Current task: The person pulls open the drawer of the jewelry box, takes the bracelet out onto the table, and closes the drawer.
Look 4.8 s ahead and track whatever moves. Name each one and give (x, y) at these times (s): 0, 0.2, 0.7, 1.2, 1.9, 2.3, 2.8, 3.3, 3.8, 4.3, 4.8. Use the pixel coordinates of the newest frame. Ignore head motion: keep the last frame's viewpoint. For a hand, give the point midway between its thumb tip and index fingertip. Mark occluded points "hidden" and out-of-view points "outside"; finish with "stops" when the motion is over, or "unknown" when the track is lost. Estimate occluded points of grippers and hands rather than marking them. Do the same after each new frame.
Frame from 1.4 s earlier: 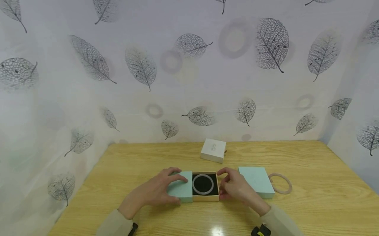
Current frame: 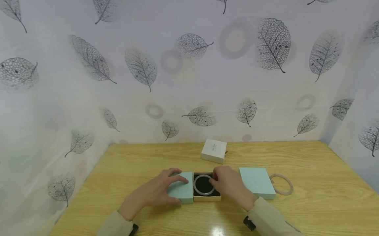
pale translucent bangle bracelet: (204, 185) (205, 185) (206, 180) (206, 179) (206, 173) (205, 167) (200, 162) (196, 159) (193, 158) (194, 157) (189, 156)
right hand: (212, 183) (213, 183) (211, 173) (211, 173) (212, 166) (210, 161) (203, 155) (200, 151) (196, 150) stops

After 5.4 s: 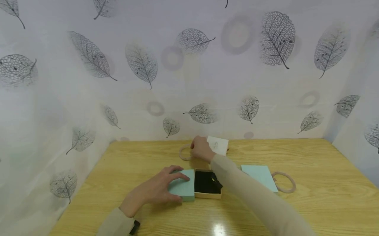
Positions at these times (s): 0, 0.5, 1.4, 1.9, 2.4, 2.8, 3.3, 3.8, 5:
right hand: (193, 151) (192, 152) (192, 153) (192, 151) (202, 156) (214, 163) (223, 178) (220, 179) (217, 177)

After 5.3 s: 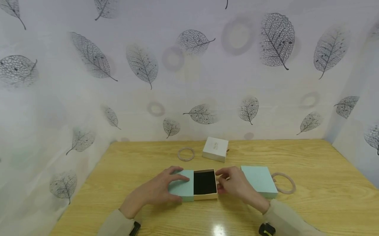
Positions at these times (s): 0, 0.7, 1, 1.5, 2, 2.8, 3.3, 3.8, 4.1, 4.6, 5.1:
right hand: (217, 178) (216, 179) (216, 179) (215, 180) (214, 179) (212, 179) (211, 180) stops

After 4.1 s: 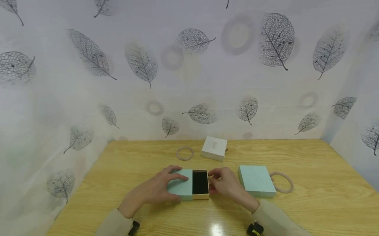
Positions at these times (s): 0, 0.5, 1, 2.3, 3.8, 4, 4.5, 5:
right hand: (209, 179) (209, 179) (208, 179) (205, 179) (204, 179) (204, 181) (203, 182) (199, 178)

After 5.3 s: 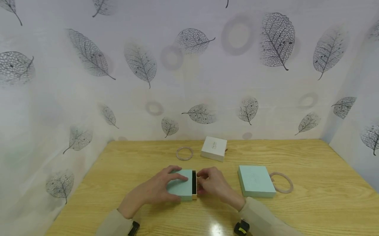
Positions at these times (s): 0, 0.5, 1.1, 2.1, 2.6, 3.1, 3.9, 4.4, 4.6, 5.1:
mint green jewelry box: (180, 184) (179, 187) (179, 185) (178, 185) (178, 186) (178, 185) (173, 184) (169, 180) (168, 178) (164, 173)
left hand: (184, 191) (183, 193) (183, 192) (183, 192) (183, 192) (183, 191) (178, 190) (172, 186) (171, 184) (167, 179)
right hand: (197, 180) (195, 181) (192, 181) (190, 182) (192, 181) (202, 180) (212, 181) (216, 182) stops

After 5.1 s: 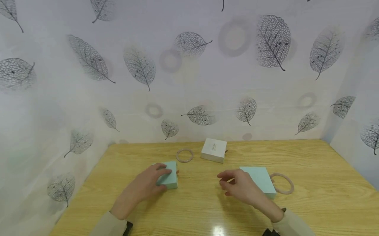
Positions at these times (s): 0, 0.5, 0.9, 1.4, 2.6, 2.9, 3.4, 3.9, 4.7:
mint green jewelry box: (165, 174) (163, 169) (162, 167) (162, 163) (162, 156) stops
left hand: (168, 180) (166, 175) (166, 172) (165, 168) (165, 160) (164, 160) (165, 160) (193, 157) (209, 169)

